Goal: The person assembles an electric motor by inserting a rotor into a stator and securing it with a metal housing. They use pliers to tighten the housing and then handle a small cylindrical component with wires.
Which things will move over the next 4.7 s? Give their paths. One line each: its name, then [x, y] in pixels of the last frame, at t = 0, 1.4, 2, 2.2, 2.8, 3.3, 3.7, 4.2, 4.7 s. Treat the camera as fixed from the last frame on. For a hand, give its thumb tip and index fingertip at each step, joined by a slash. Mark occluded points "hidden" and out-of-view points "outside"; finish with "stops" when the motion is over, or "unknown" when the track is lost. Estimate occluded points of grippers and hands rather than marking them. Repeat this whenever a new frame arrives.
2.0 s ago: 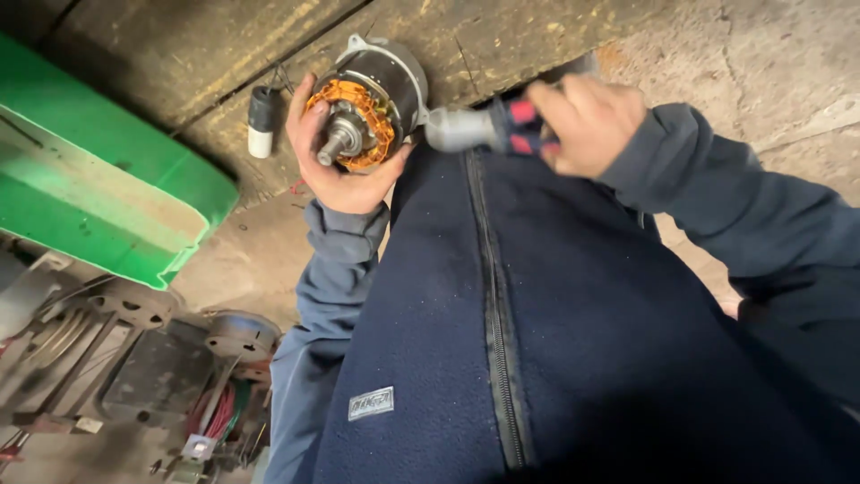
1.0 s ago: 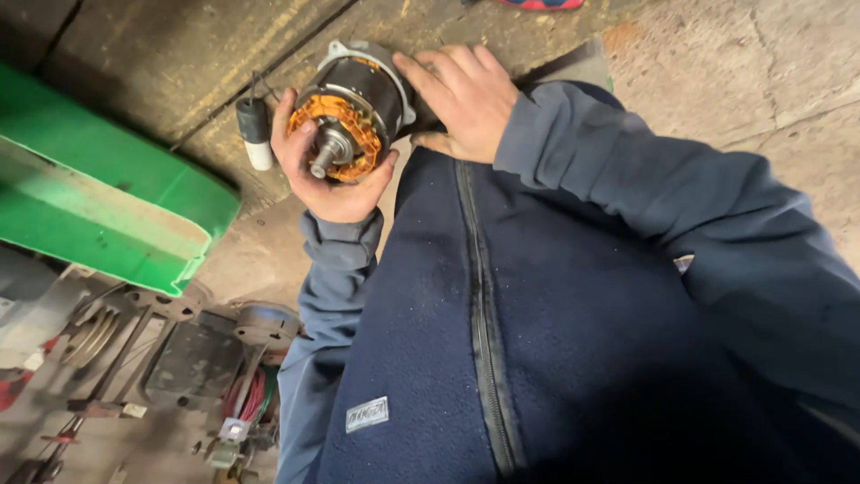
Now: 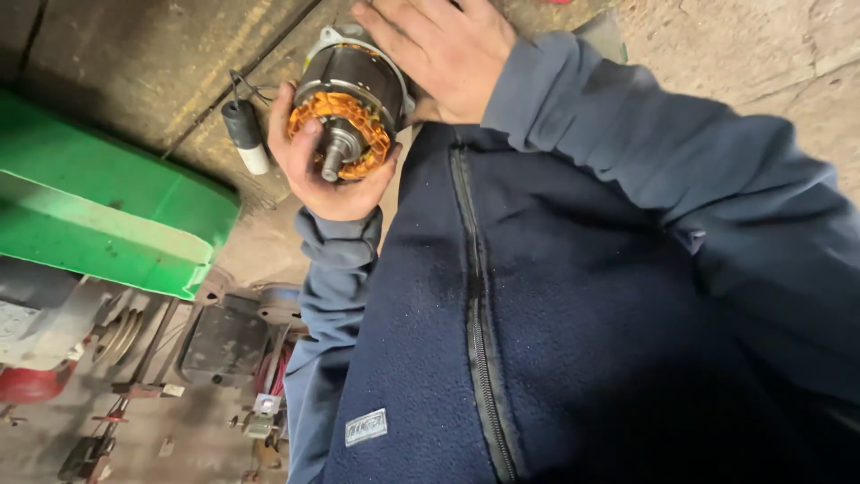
electric motor with copper windings: [349, 110] [352, 112] [413, 75] [444, 45] [497, 27] [417, 79] [365, 97] [348, 89] [346, 94]
left hand: [398, 146]/[306, 119] [387, 156]/[324, 124] [360, 194]/[264, 173] [346, 201]/[281, 187] [345, 179]/[314, 171] [358, 145]/[286, 123] [396, 147]/[322, 94] [401, 143]/[287, 103] [398, 143]/[287, 105]

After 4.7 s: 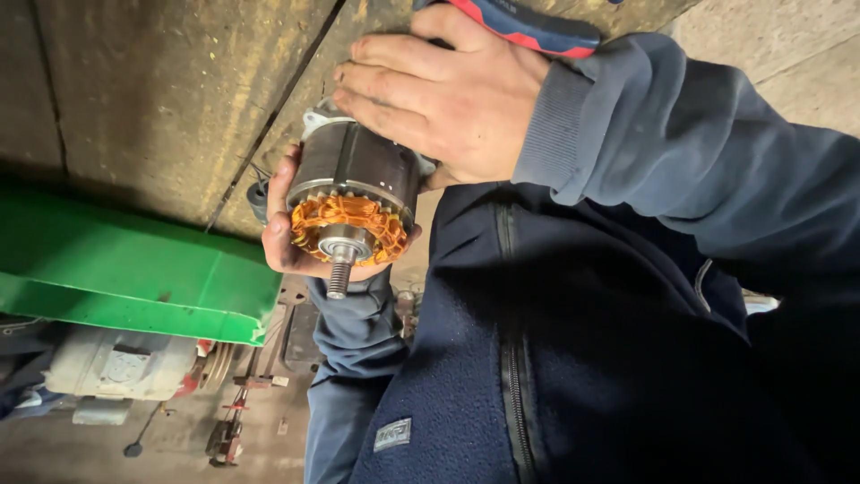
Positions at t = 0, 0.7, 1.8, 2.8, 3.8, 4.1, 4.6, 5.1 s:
electric motor with copper windings: [353, 186] [349, 185] [347, 181] [362, 215] [375, 235] [383, 222] [367, 230] [387, 156]
left hand: [428, 218]/[282, 223] [314, 225]/[282, 220] [397, 216]/[280, 203] [416, 217]/[317, 169] [409, 266]/[312, 195] [294, 179]/[293, 131] [260, 186]/[272, 145] [402, 214]/[385, 159]
right hand: [438, 175]/[343, 96] [430, 181]/[330, 96] [429, 184]/[324, 97] [320, 208]/[286, 150] [324, 213]/[306, 164] [327, 190]/[307, 141] [310, 203]/[284, 130] [348, 170]/[340, 84]

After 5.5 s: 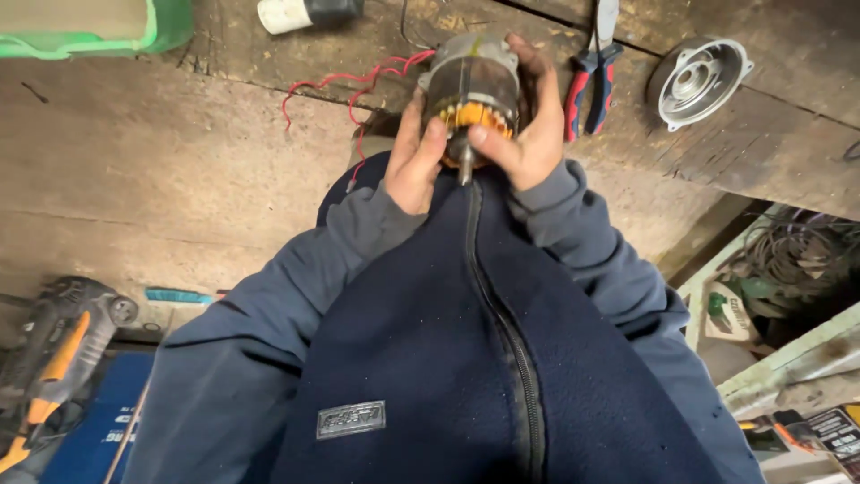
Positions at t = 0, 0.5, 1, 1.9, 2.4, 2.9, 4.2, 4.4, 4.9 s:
electric motor with copper windings: [472, 97] [494, 192] [484, 295] [471, 219] [483, 155] [496, 126] [489, 84] [489, 84] [496, 77]
black and white wired capacitor: [309, 12] [422, 61] [374, 118] [338, 119] [368, 92] [391, 100] stops
left hand: [436, 120]/[430, 83] [430, 230]/[454, 117] [400, 310]/[450, 230] [350, 291]/[441, 125] [415, 214]/[429, 117] [445, 170]/[440, 100] [406, 116]/[408, 72] [482, 27]/[483, 3] [523, 33]/[502, 24]
right hand: [476, 134]/[518, 46] [481, 258]/[528, 247] [333, 239]/[332, 248] [444, 295]/[518, 248] [501, 209]/[529, 105] [523, 135]/[532, 73] [555, 123]/[542, 99] [509, 154]/[504, 135] [490, 145]/[496, 120]

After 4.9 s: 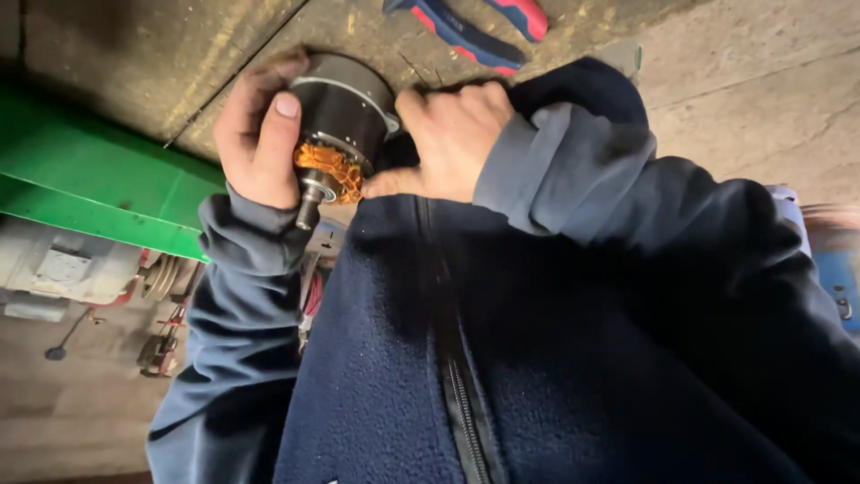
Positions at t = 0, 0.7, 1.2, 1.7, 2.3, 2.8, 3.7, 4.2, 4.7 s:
electric motor with copper windings: [336, 128] [342, 133] [356, 172] stops
silver slotted motor end cap: hidden hidden hidden hidden [564, 305] outside outside outside outside
left hand: [288, 102]/[298, 70] [295, 103]/[303, 85] [196, 228]/[203, 166] [580, 184]/[535, 109] [513, 231]/[547, 151] [459, 340]/[506, 240] [565, 401]/[473, 249] [495, 383]/[579, 232] [595, 350]/[572, 207]
right hand: [376, 200]/[419, 114] [371, 190]/[416, 118] [600, 84]/[654, 43] unknown

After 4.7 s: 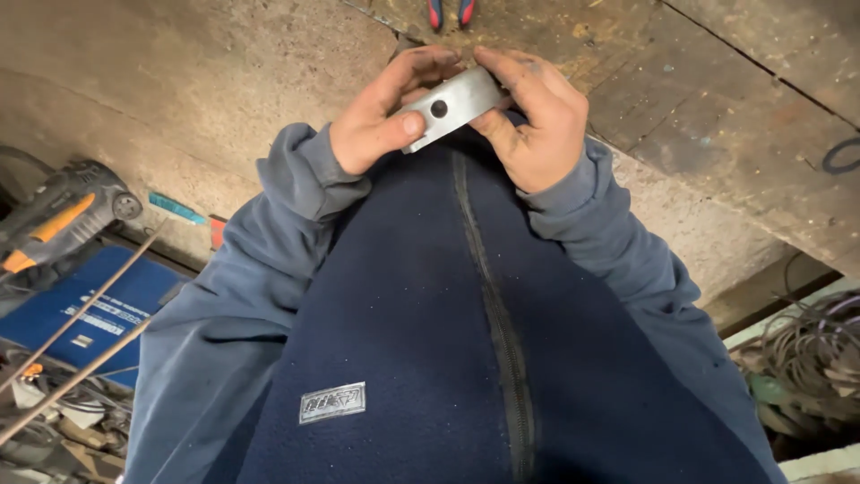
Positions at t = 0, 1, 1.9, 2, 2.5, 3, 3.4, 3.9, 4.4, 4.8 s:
silver slotted motor end cap: [453, 108] [432, 101] [321, 65] [273, 38] outside outside outside [275, 49] [253, 64] [257, 58]
left hand: [412, 122]/[444, 51] [436, 175]/[420, 47] [340, 124]/[312, 18] [300, 102]/outside outside outside outside [244, 71]/[253, 4] [201, 28]/outside [188, 8]/[262, 2]
right hand: [467, 111]/[488, 50] [468, 109]/[484, 45] [372, 136]/[368, 9] [345, 107]/outside [269, 49]/[301, 21] [230, 30]/[264, 1] [174, 31]/outside [258, 140]/[273, 37] [353, 106]/[284, 38] [292, 141]/[284, 44]

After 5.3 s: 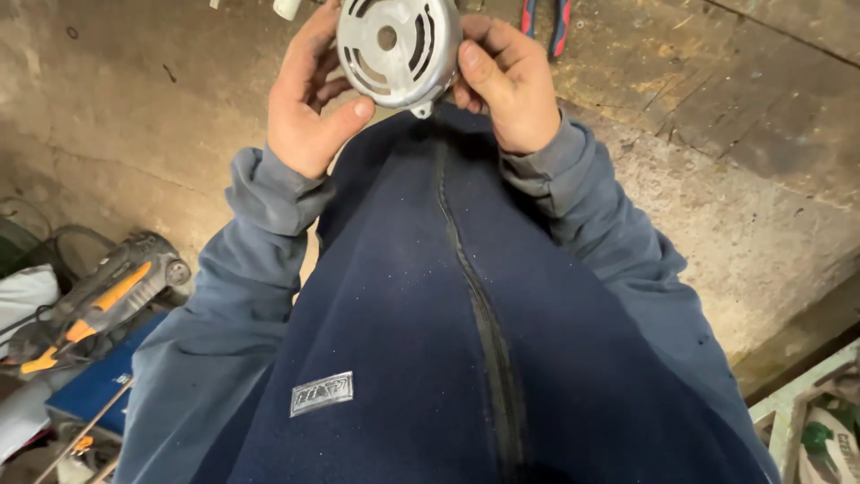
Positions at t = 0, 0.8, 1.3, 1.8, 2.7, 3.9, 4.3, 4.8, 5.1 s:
silver slotted motor end cap: [396, 47] outside outside outside outside outside outside outside outside
left hand: [367, 109]/[338, 20] [361, 29]/outside [390, 27]/outside [390, 25]/outside [370, 20]/outside outside outside outside outside
right hand: [467, 51]/[441, 32] [430, 10]/outside [444, 7]/outside [441, 7]/outside [453, 30]/[462, 8] outside outside outside outside

